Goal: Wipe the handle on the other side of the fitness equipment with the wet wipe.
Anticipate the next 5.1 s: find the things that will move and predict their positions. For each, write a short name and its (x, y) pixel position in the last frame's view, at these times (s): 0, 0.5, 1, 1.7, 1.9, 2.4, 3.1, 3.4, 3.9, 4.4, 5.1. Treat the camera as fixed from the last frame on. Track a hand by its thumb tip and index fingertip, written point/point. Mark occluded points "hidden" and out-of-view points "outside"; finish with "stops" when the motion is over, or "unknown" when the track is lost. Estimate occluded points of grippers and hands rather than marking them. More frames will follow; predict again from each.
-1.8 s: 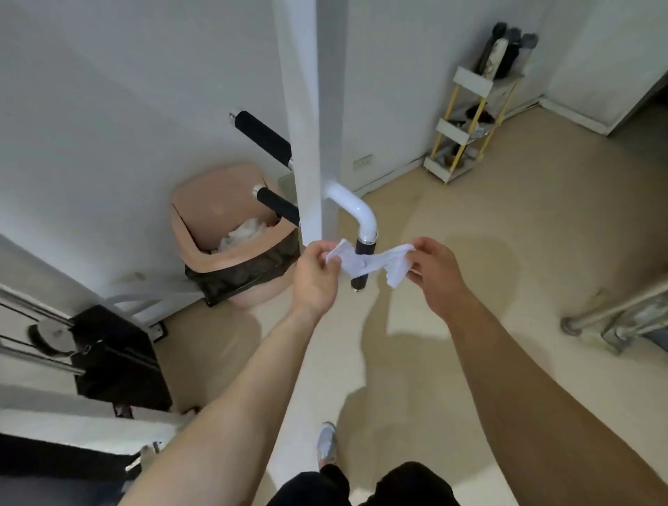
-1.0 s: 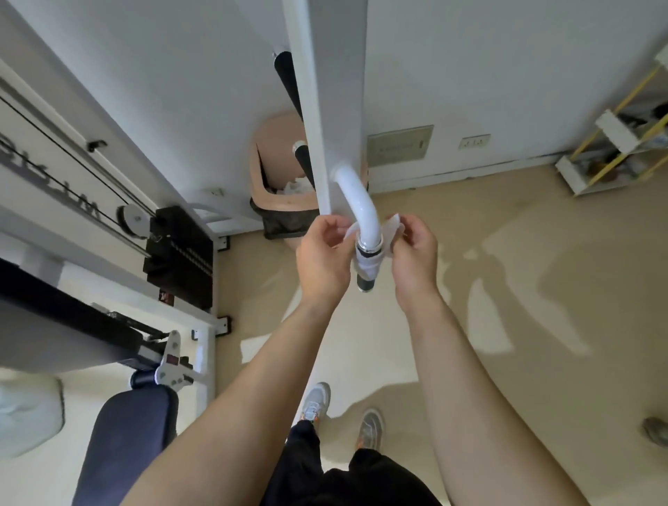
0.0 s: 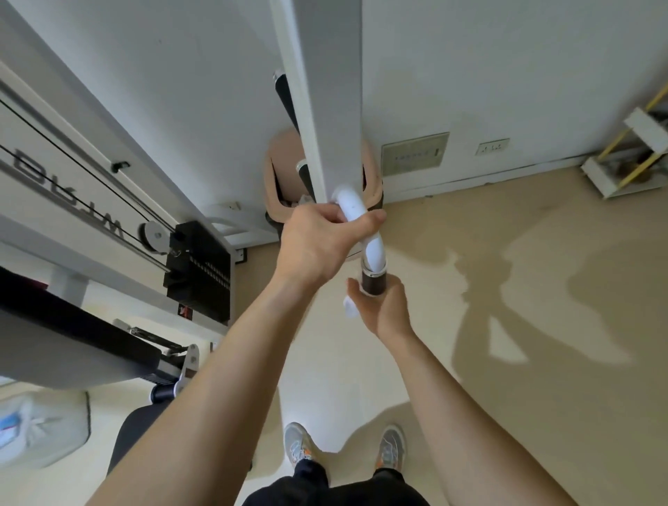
white wet wipe: (352, 306) (357, 308) (354, 304) (370, 305) (359, 315) (293, 316) (222, 246) (236, 216) (236, 195) (229, 173) (300, 134)
left hand: (381, 209)/(343, 241) (386, 209)/(353, 237) (380, 208)/(350, 239) (392, 214)/(359, 250) (388, 215)/(354, 253) (284, 310)/(283, 308) (211, 236)/(208, 236) (228, 218)/(225, 213) (234, 175)/(232, 170) (236, 126)/(228, 122) (366, 118)/(362, 97)
right hand: (351, 282)/(360, 301) (354, 288)/(364, 302) (352, 282)/(360, 293) (355, 270)/(372, 281) (362, 294)/(365, 310) (281, 295)/(279, 302) (225, 246)/(235, 228) (241, 214)/(240, 199) (249, 171)/(249, 170) (240, 161)/(251, 187) (275, 151)/(282, 143)

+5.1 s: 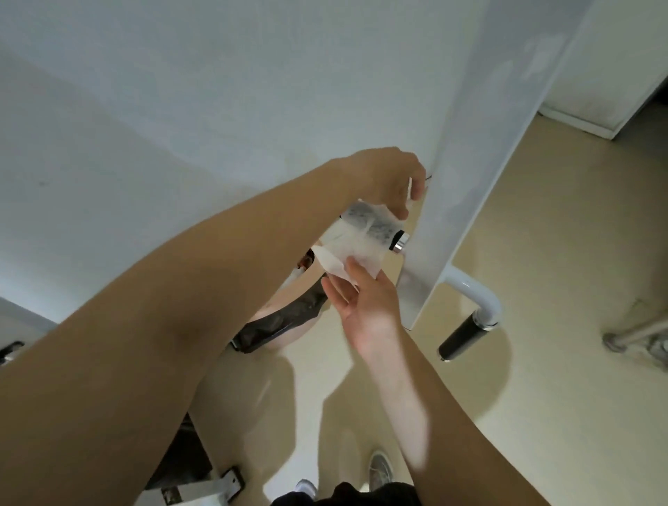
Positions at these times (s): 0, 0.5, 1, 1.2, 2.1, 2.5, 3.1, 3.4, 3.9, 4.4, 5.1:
white wet wipe: (357, 240) (367, 234) (381, 229) (378, 233) (366, 212) (387, 224) (390, 213) (374, 215) (385, 232) (392, 240) (381, 220)
left hand: (408, 209)/(410, 195) (344, 234)/(333, 222) (366, 185)/(391, 197) (362, 179)/(369, 196) (329, 160)/(352, 183) (400, 197)/(399, 206) (418, 201)/(417, 216) (371, 179)/(376, 189) (357, 164)/(360, 182) (402, 238)/(401, 230) (388, 221)/(367, 216)
right hand: (342, 263)/(345, 253) (365, 304)/(355, 296) (396, 216)/(468, 184) (404, 218)/(452, 217) (407, 220)/(456, 212) (406, 216)/(456, 211) (414, 217)/(467, 210) (405, 221)/(456, 211) (405, 219)/(458, 209) (409, 214)/(461, 204) (411, 213)/(462, 205)

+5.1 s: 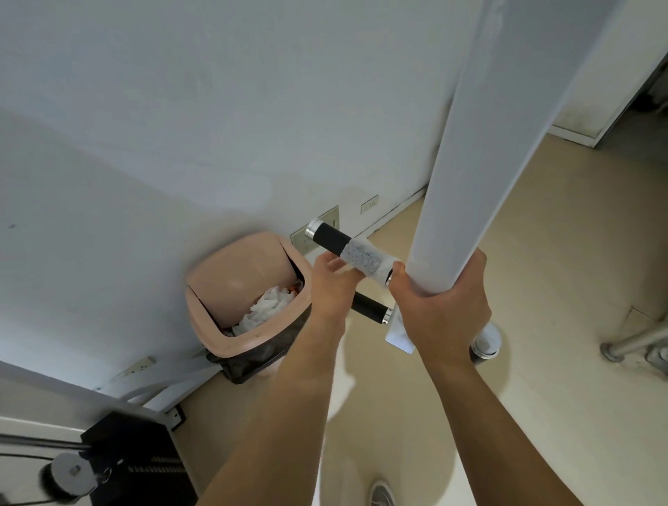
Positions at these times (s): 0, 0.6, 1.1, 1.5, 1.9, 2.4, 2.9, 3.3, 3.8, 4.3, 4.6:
white wet wipe: (366, 261) (370, 260) (356, 242) (363, 251) (378, 260) (380, 257) (340, 230) (366, 250) (370, 254) (370, 269) (321, 297)
left hand: (373, 263)/(351, 256) (371, 236)/(392, 233) (342, 202)/(346, 222) (335, 196)/(350, 218) (328, 214)/(362, 237) (397, 252)/(406, 256) (343, 205)/(347, 217) (364, 223)/(372, 229) (379, 235)/(385, 243) (378, 267)/(395, 286) (325, 301)/(326, 296)
right hand: (394, 266)/(447, 257) (391, 269)/(444, 254) (395, 264)/(445, 250) (393, 268)/(446, 255) (395, 265)/(446, 252) (394, 262)/(446, 250) (396, 261)/(446, 253) (396, 259)/(447, 249) (394, 261)/(449, 251) (398, 258)/(449, 246) (407, 282)/(465, 273)

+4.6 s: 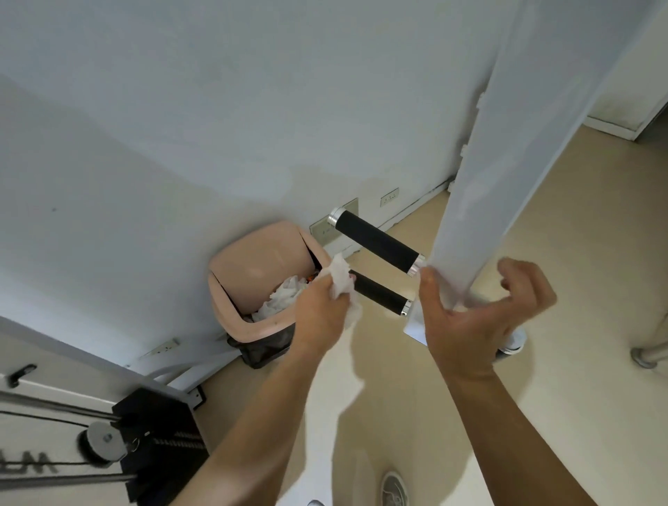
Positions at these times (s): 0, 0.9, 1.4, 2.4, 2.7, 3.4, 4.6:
white wet wipe: (341, 284) (309, 333) (320, 300) (342, 298) (337, 292) (361, 303) (381, 310)
left hand: (346, 288)/(346, 283) (312, 367)/(283, 358) (329, 322)/(331, 314) (339, 304)/(320, 307) (316, 278)/(350, 293) (352, 277)/(350, 297) (381, 285)/(376, 295)
right hand: (430, 269)/(492, 261) (328, 306)/(320, 302) (329, 281)/(324, 276) (358, 278)/(366, 281) (342, 292)/(355, 285) (402, 285)/(462, 279) (410, 282)/(475, 273)

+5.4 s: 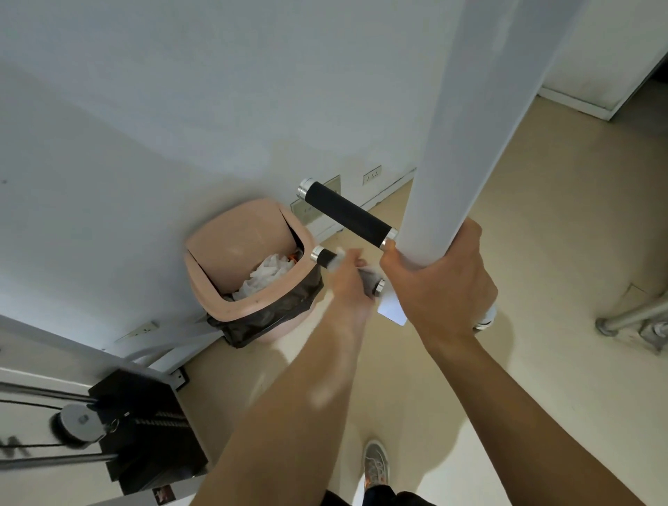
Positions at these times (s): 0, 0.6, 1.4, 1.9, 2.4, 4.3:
white wet wipe: (365, 279) (370, 264) (350, 247) (337, 250) (368, 276) (242, 273)
left hand: (367, 249)/(368, 264) (391, 254)/(388, 260) (353, 233)/(357, 242) (331, 236)/(333, 245) (364, 271)/(366, 279) (206, 326)/(208, 327)
right hand: (389, 240)/(451, 229) (394, 236)/(455, 220) (397, 229)/(452, 214) (390, 239)/(450, 223) (400, 247)/(467, 215) (251, 276)/(252, 260)

